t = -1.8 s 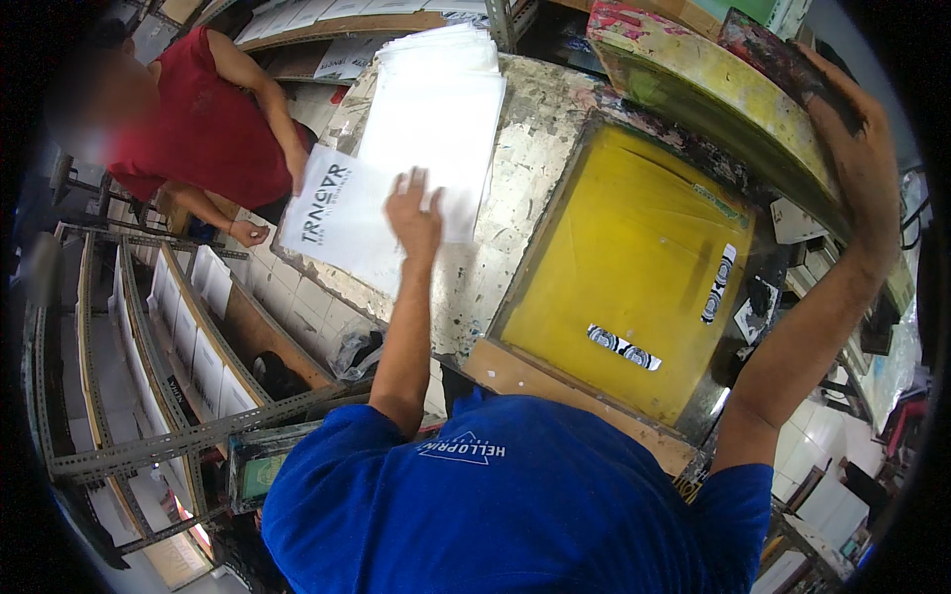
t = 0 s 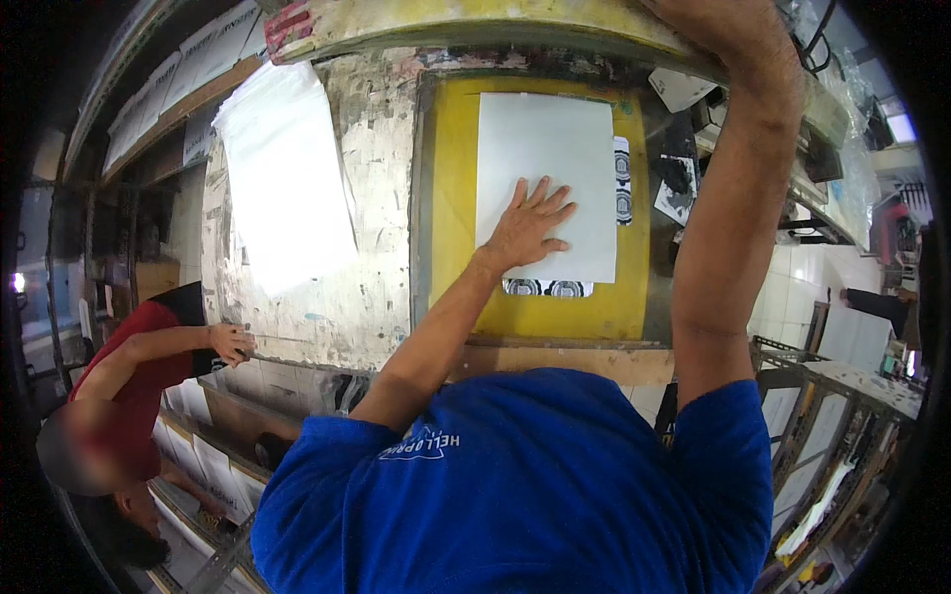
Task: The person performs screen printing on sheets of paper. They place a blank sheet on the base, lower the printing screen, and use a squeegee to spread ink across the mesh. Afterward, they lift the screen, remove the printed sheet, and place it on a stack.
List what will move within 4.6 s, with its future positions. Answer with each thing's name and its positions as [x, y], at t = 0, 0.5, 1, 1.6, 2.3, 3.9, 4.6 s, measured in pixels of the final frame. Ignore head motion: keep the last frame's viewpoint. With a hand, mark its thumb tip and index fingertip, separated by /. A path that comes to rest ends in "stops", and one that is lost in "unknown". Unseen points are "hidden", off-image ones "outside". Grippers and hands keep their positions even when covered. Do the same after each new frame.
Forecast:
paint-stained screen printing frame: [542, 27] [532, 162] [538, 180] [535, 177] [534, 180] hidden [534, 15]
red ink-stained squeegee: hidden [530, 189] [552, 257] [552, 86] [554, 88] hidden outside
white sheet: [545, 187] [519, 279] hidden hidden hidden [553, 179] [315, 228]
left hand: [565, 251]/[572, 207] [455, 265]/[386, 208] [469, 309]/[433, 271] [467, 316]/[434, 280] [468, 317]/[431, 282] [482, 100]/[479, 98] [251, 266]/[252, 267]
right hand: outside [567, 212]/[543, 150] [547, 270]/[526, 223] [541, 97]/[523, 58] [559, 93]/[552, 54] unknown

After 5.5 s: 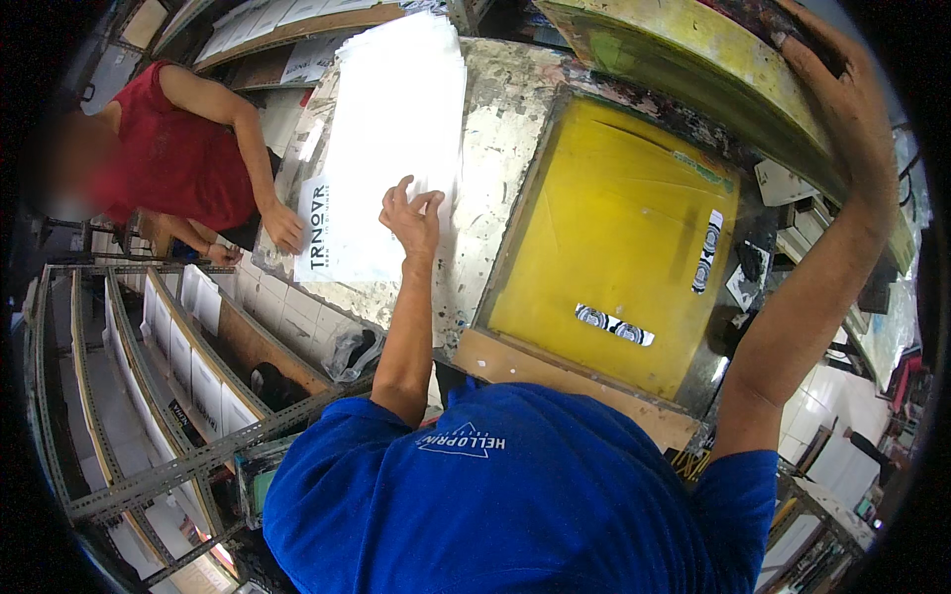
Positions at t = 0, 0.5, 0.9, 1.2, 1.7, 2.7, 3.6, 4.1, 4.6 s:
paint-stained screen printing frame: [713, 67] [717, 79] [728, 88] [738, 102] [731, 105] [638, 217] [631, 215] [642, 217] [686, 198]
red ink-stained squeegee: [773, 21] [800, 54] hidden hidden hidden [627, 294] [679, 115] [680, 184] [688, 207]
white sheet: [398, 126] [512, 202] [626, 207] [645, 230] [642, 234] hidden hidden hidden [647, 296]
left hand: [441, 200]/[436, 197] [530, 251]/[523, 216] [628, 267]/[642, 232] [640, 293]/[657, 259] [641, 300]/[658, 265] [530, 318]/[514, 273] [530, 324]/[512, 279] [534, 322]/[508, 275] [523, 208]/[471, 164]
right hand: [773, 46]/[761, 1] [769, 44]/[775, 12] [779, 34]/[767, 6] [781, 35]/[765, 11] [779, 53]/[765, 17] [616, 302]/[616, 256] [665, 115]/[659, 87] [681, 186]/[690, 147] [702, 242]/[703, 164]

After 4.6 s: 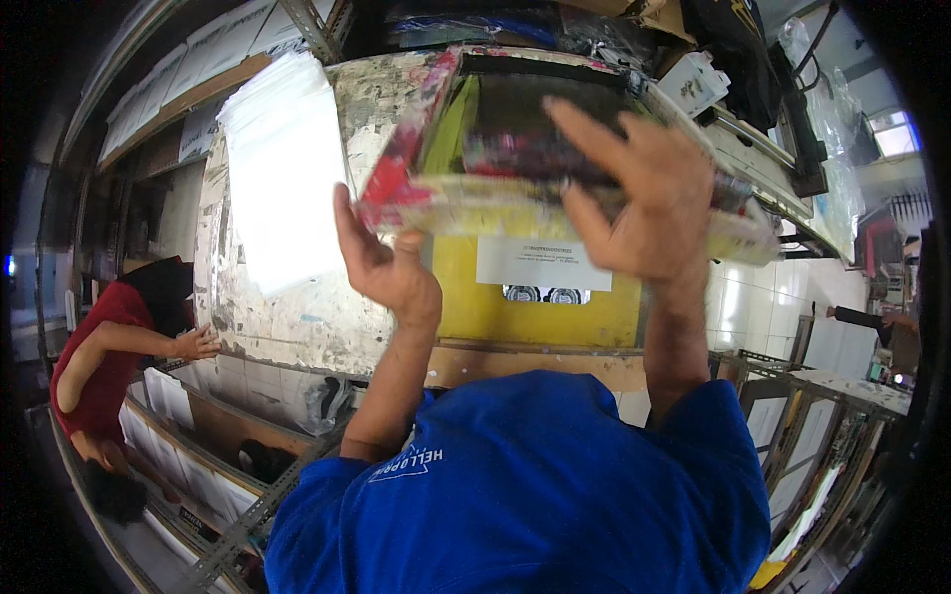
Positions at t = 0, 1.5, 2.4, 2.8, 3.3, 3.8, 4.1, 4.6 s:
paint-stained screen printing frame: [557, 148] [542, 9] [551, 12] [531, 10] [550, 12] [563, 24] [553, 28] [541, 54]
red ink-stained squeegee: [557, 157] outside outside outside hidden hidden hidden hidden
white sheet: [544, 260] [355, 203] [154, 322] [154, 322] [154, 322] [154, 322] [154, 322] hidden
white sheet: hidden hidden [288, 159] [288, 189] [445, 180] [545, 192] stops
left hand: [403, 216]/[346, 191] [266, 247]/[266, 249] [352, 192]/[338, 189] [337, 185]/[328, 191] [494, 225]/[483, 187] [574, 255]/[580, 213] unknown
right hand: [587, 186]/[556, 109] outside outside outside outside outside outside [587, 2]/outside

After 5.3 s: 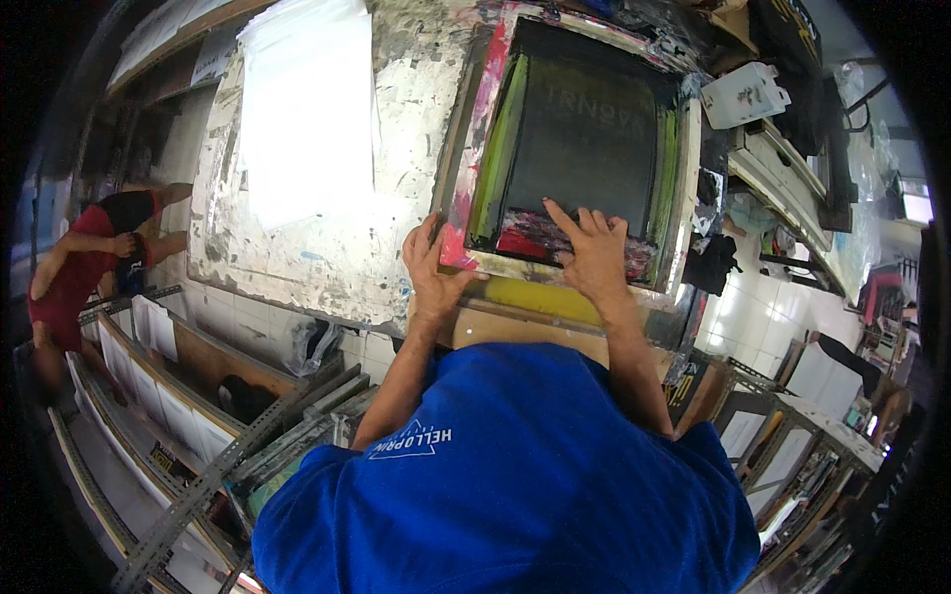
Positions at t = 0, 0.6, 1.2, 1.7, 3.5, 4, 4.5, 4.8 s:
paint-stained screen printing frame: [576, 156] [573, 150] [576, 154] [593, 152] hidden outside outside outside
red ink-stained squeegee: [575, 247] [602, 90] [618, 40] [603, 199] hidden hidden hidden outside
white sheet: hidden hidden hidden hidden [419, 111] [89, 275] stops
left hand: [483, 272]/[451, 224] [482, 279]/[451, 235] [482, 280]/[448, 232] [488, 262]/[440, 214] [269, 157]/[267, 156] [220, 214]/[204, 226] [357, 131]/[348, 126] [351, 130]/[348, 130]
right hand: [561, 252]/[552, 204] [592, 98]/[584, 55] [602, 40]/[597, 11] [609, 203]/[595, 145] unknown

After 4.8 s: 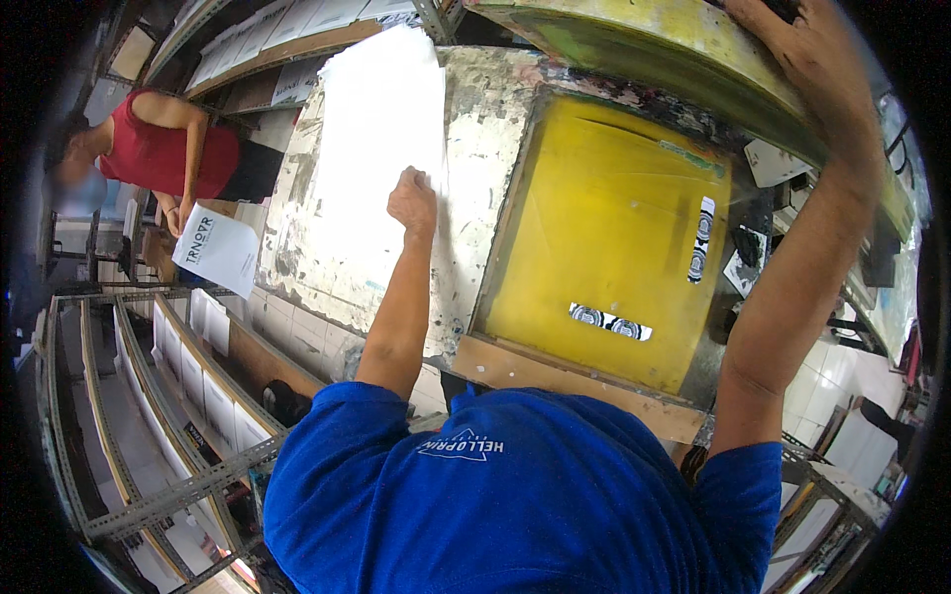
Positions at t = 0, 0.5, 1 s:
white sheet: [379, 163] [413, 162] [542, 175]
left hand: [421, 176]/[418, 175] [454, 179]/[449, 174] [600, 230]/[591, 195]

